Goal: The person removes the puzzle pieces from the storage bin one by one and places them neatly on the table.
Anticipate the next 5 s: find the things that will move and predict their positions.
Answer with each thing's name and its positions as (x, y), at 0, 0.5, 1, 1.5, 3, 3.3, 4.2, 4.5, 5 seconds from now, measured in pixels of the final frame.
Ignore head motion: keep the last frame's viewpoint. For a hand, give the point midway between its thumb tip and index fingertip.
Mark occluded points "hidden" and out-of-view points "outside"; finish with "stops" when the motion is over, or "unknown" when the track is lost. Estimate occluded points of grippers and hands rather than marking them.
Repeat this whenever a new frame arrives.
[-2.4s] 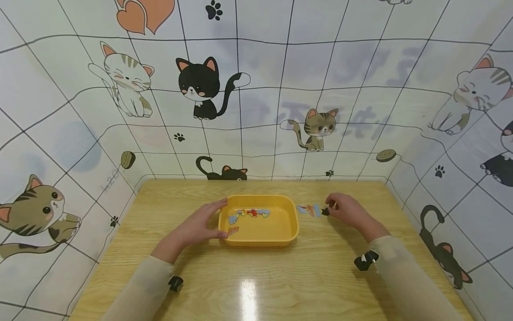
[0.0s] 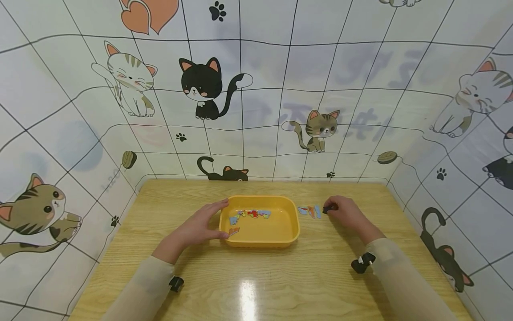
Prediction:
right hand: (329, 210) (328, 209) (327, 214) (327, 213) (294, 204) (276, 211) (264, 220) (265, 218) (266, 216)

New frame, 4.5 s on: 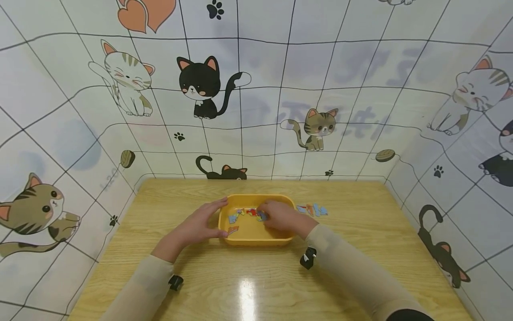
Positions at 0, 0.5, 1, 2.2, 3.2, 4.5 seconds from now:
blue and yellow puzzle piece: (263, 216) (262, 214) (262, 214) (273, 205) (313, 204) (334, 208)
right hand: (264, 217) (265, 215) (264, 215) (277, 207) (317, 206) (339, 211)

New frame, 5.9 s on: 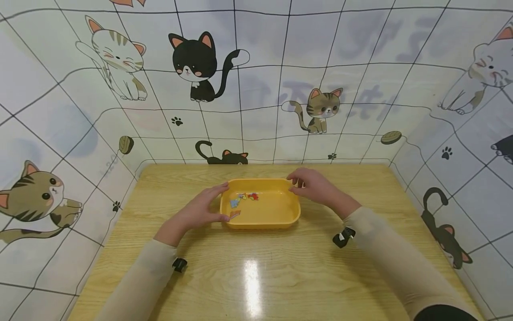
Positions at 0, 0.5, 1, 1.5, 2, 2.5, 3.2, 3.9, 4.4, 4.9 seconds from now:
red puzzle piece: (253, 196) (253, 196) (253, 196) (253, 195) (253, 196) (256, 197) (255, 198) (255, 201) (261, 200) (278, 191)
right hand: (292, 186) (267, 197) (259, 199) (257, 199) (255, 200) (259, 202) (255, 202) (257, 207) (262, 204) (279, 195)

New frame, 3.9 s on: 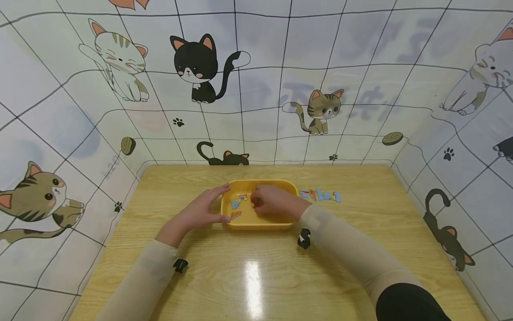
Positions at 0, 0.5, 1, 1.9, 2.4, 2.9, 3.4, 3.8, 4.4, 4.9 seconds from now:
red puzzle piece: (256, 202) (262, 201) (279, 191) (329, 185) (345, 189) (347, 193) stops
right hand: (258, 208) (263, 205) (280, 196) (329, 188) (345, 191) (348, 196) (345, 194) (316, 186) (258, 205) (241, 211)

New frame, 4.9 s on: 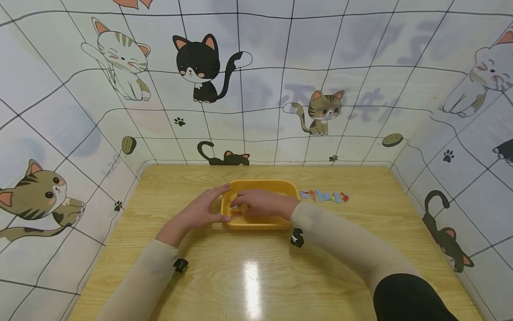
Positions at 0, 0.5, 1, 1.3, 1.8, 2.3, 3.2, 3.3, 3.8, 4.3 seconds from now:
orange puzzle piece: (236, 215) (236, 214) (235, 216) (235, 215) (240, 214) (251, 203) (287, 191) (294, 190) (327, 188) (347, 189)
right hand: (241, 211) (237, 214) (236, 217) (238, 217) (243, 215) (255, 204) (291, 194) (296, 193) (330, 190) (350, 190)

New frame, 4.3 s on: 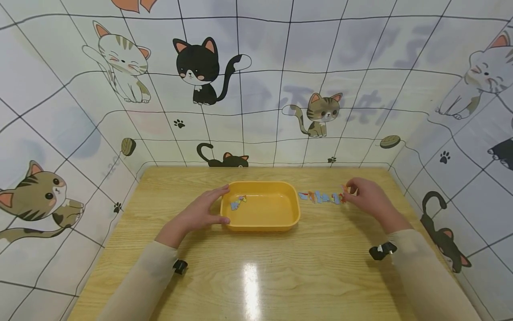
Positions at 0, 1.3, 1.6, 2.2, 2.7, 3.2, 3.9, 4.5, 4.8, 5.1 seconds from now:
orange puzzle piece: (345, 190) (352, 198) (352, 199) hidden hidden (351, 199) stops
right hand: (348, 191) (355, 199) (355, 199) (344, 193) (307, 188) (264, 198) (246, 203) (240, 205) (240, 207) (242, 209)

